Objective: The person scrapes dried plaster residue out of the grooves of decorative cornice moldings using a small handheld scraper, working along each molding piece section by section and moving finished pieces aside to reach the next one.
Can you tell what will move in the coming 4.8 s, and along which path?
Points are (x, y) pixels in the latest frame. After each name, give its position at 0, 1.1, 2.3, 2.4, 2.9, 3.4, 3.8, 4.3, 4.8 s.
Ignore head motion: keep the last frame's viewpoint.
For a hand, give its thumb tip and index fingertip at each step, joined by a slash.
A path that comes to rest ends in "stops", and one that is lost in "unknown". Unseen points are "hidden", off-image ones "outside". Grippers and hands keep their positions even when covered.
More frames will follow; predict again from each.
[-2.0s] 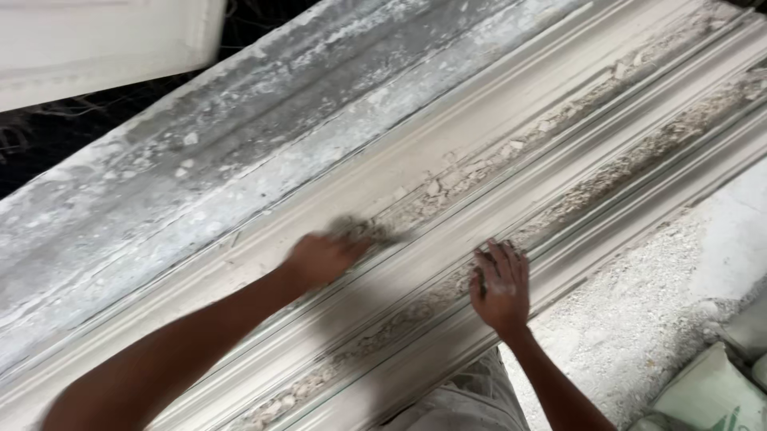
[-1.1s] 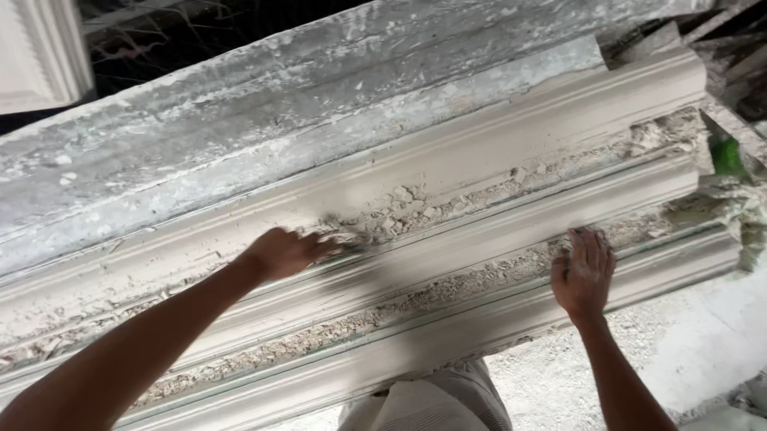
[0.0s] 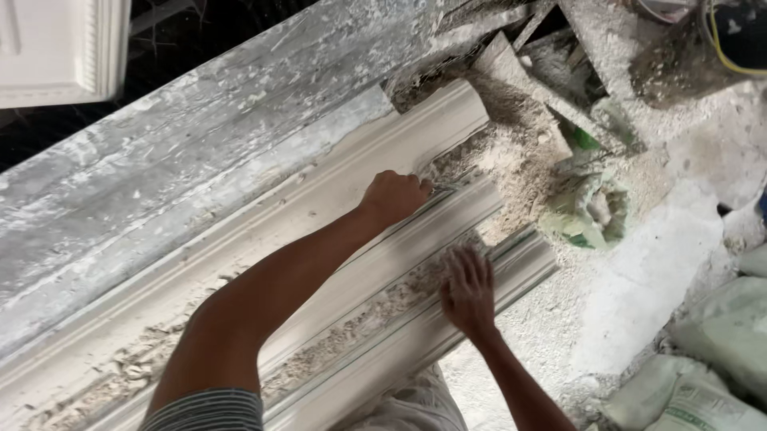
small metal scraper with purple handle: (436, 187) outside outside outside outside outside outside outside outside
left hand: (419, 192)/(422, 185) outside outside outside outside outside outside outside outside
right hand: (441, 276)/(444, 252) (257, 337)/(248, 320) outside outside outside outside outside outside outside

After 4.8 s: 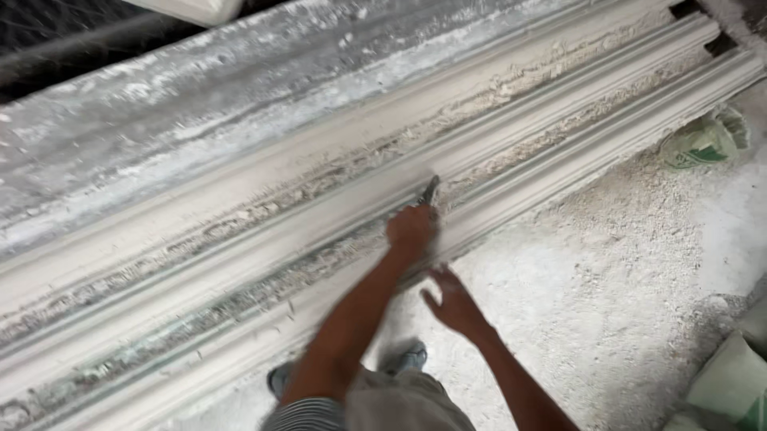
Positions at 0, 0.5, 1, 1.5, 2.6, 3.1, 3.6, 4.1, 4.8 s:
small metal scraper with purple handle: (428, 196) (414, 202) (445, 191) (417, 207) (434, 206) (461, 191) (542, 153) (569, 133) (552, 147)
long narrow plaster cornice molding: (360, 201) (360, 201) (360, 201) (360, 201) (360, 201) (360, 201) (360, 201) (360, 201) (468, 127)
left hand: (430, 218)/(428, 211) (410, 231)/(401, 229) (432, 208)/(431, 203) (411, 225)/(406, 222) (420, 227)/(424, 218) (452, 214)/(460, 196) (542, 172)/(536, 174) (567, 153)/(562, 153) (556, 168)/(556, 152)
right hand: (421, 291)/(426, 267) (500, 248)/(498, 235) (617, 223)/(612, 215) (577, 153)/(576, 138) (568, 143)/(569, 125) (571, 141)/(572, 122) (586, 128)/(584, 112) (617, 138)/(614, 122) (670, 55)/(664, 64)

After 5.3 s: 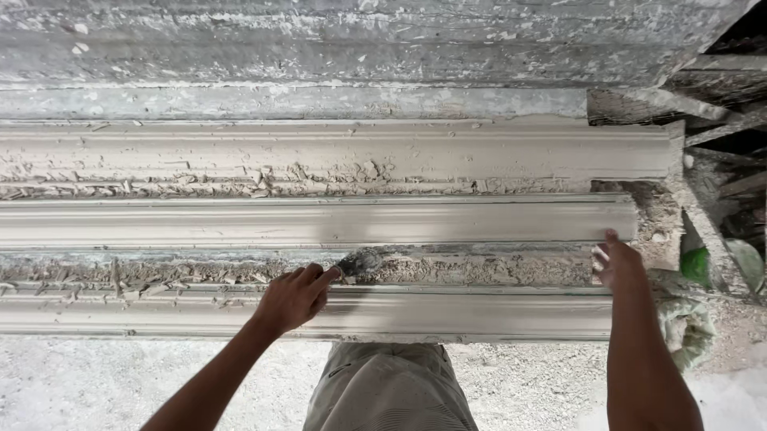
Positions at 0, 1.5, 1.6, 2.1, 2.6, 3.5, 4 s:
small metal scraper with purple handle: (344, 267) (562, 266) (532, 264) (537, 275) (351, 256) (578, 255) (577, 256)
long narrow plaster cornice molding: (108, 223) (256, 220) stops
left hand: (323, 291)/(332, 274) (537, 275)/(545, 268) (512, 271)/(518, 263) (512, 287)/(525, 278) (326, 279)/(341, 265) (566, 274)/(568, 265) (562, 278)/(559, 266)
right hand: (613, 225)/(608, 232) (596, 298)/(614, 283) (598, 296)/(615, 281) (603, 297)/(623, 283) (602, 290)/(616, 282) (619, 277)/(618, 261) (616, 268)/(614, 255)

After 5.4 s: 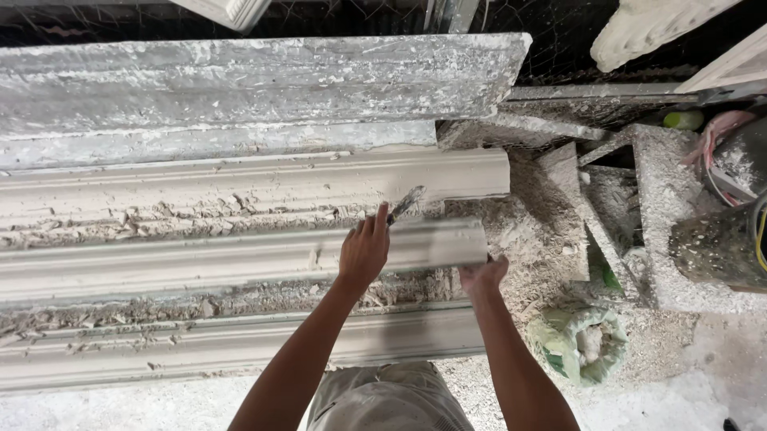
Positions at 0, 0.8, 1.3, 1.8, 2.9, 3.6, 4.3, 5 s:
small metal scraper with purple handle: (400, 207) (399, 213) (330, 277) outside outside outside outside outside
long narrow plaster cornice molding: (84, 271) (110, 268) outside stops
left hand: (387, 227)/(383, 202) (386, 234)/(382, 214) (332, 305)/(319, 281) outside outside outside outside outside
right hand: (506, 254)/(476, 246) (493, 256)/(473, 250) (444, 239)/(438, 245) (124, 383)/(131, 373) outside outside outside outside

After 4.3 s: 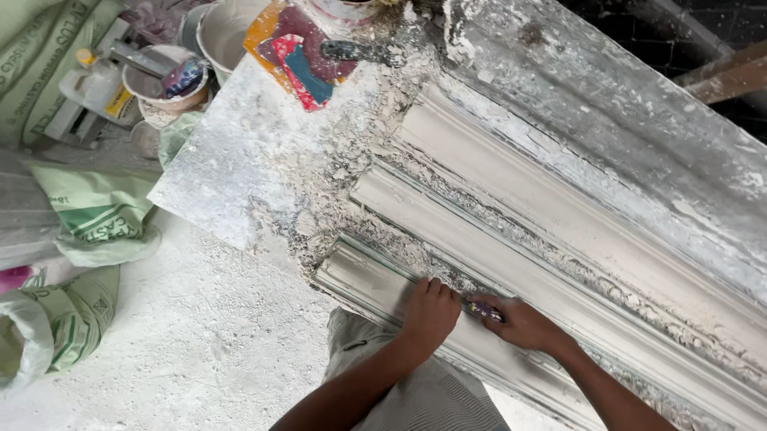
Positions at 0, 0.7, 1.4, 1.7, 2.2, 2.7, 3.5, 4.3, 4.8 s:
small metal scraper with purple handle: (475, 308) (448, 320) (437, 311) (367, 262) (484, 247) (432, 203) (392, 181) (436, 195) (494, 232)
left hand: (448, 302)/(442, 299) (416, 310)/(419, 295) (409, 298)/(406, 286) (334, 265)/(341, 233) (469, 239)/(470, 230) (411, 196)/(413, 197) (373, 177)/(371, 161) (424, 215)/(424, 207) (479, 231)/(493, 225)
right hand: (484, 321)/(469, 296) (453, 332)/(447, 311) (436, 321)/(433, 300) (371, 278)/(374, 258) (487, 261)/(488, 243) (430, 209)/(428, 199) (392, 190)/(393, 177) (449, 258)/(447, 240) (574, 351)/(599, 343)

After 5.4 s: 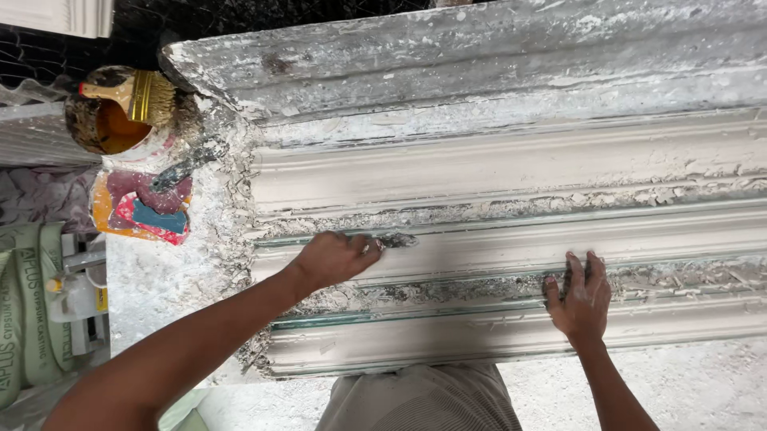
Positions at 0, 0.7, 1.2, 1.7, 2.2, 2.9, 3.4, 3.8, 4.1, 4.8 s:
small metal scraper with purple handle: (389, 242) (419, 242) (462, 236) (512, 219) (414, 243) (408, 242) (455, 239) (438, 240) (459, 234) (545, 223)
left hand: (350, 255)/(373, 246) (394, 249)/(407, 245) (436, 249)/(449, 237) (482, 233)/(486, 224) (380, 254)/(399, 244) (365, 252)/(392, 240) (431, 247)/(449, 237) (416, 251)/(436, 241) (439, 245)/(455, 238) (512, 234)/(530, 224)
right hand: (550, 281)/(570, 255) (553, 282)/(568, 257) (552, 281)/(566, 257) (552, 282)/(565, 257) (549, 284)/(564, 259) (553, 280)/(564, 257) (555, 283)/(565, 258) (549, 281)/(562, 257) (548, 276)/(560, 253) (670, 264)/(692, 239)

